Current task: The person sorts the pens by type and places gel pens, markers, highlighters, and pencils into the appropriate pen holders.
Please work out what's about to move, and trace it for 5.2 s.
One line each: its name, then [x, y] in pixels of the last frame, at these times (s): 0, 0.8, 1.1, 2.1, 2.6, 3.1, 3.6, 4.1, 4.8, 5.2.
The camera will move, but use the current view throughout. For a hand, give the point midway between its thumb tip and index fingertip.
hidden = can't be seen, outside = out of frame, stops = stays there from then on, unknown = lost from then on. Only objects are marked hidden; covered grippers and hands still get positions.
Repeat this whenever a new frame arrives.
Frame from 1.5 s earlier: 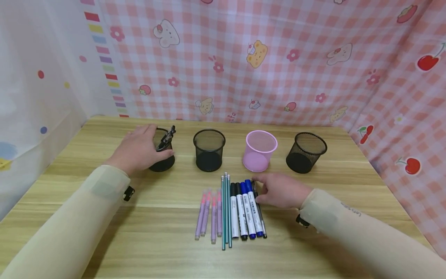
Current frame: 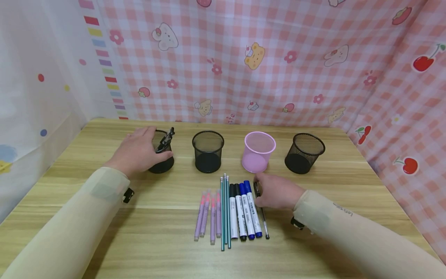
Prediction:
black gel pen: [262, 210] [267, 211] [269, 211] [271, 205] [266, 201] [258, 181] [244, 164] [223, 144] [198, 132] [190, 133]
right hand: [253, 190] [255, 192] [255, 192] [255, 180] [254, 178] [256, 160] [249, 146] [235, 132] [213, 124] [204, 126]

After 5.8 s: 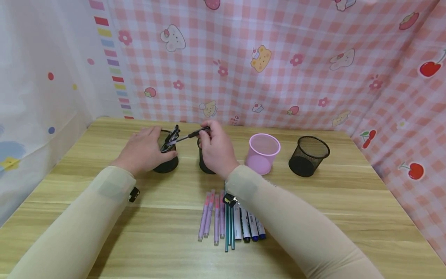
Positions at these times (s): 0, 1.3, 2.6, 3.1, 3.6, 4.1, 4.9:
white marker with blue cap: [260, 225] [260, 225] [260, 225] [260, 225] [260, 225] [260, 225] [269, 214]
right hand: [200, 129] [189, 133] [234, 159] [247, 177] [248, 182] [247, 186] [247, 187]

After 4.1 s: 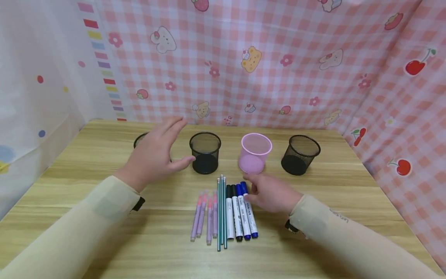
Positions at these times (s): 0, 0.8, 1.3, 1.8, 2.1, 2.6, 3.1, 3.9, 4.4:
white marker with blue cap: [249, 210] [252, 212] [254, 210] [253, 208] [253, 208] [252, 207] [251, 201] [238, 168] [240, 145]
left hand: [191, 139] [211, 140] stops
right hand: [240, 185] [240, 187] [242, 193] [244, 193] [243, 191] [244, 190] [244, 181] [248, 150] [258, 131]

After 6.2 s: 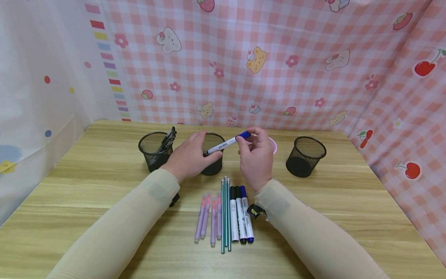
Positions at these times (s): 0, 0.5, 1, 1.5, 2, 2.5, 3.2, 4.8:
white marker with blue cap: [227, 143] [218, 148] [213, 150] stops
right hand: [239, 134] [231, 139] [224, 142] [223, 142] [224, 142] [224, 143] [232, 158] [241, 195]

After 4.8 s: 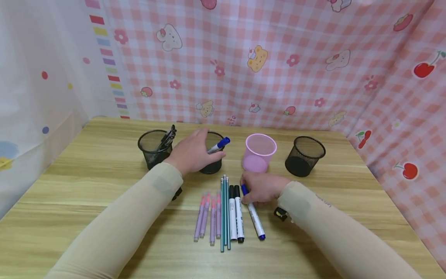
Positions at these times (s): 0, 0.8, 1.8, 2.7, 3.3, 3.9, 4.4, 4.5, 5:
white marker with blue cap: [253, 212] [252, 212] [255, 197] [246, 152] [243, 136] [238, 134] [233, 135] [231, 136] [227, 139]
right hand: [241, 194] [240, 194] [244, 176] [257, 137] [260, 127] [252, 126] [245, 127] [244, 126] [239, 130]

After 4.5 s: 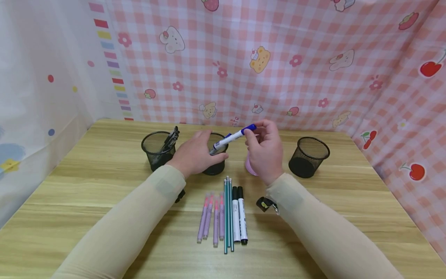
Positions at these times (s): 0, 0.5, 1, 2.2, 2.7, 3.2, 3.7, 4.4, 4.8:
white marker with blue cap: [234, 137] [230, 141] [222, 148] stops
right hand: [247, 127] [242, 131] [234, 137] [227, 141] [230, 156] [236, 181] [234, 190] stops

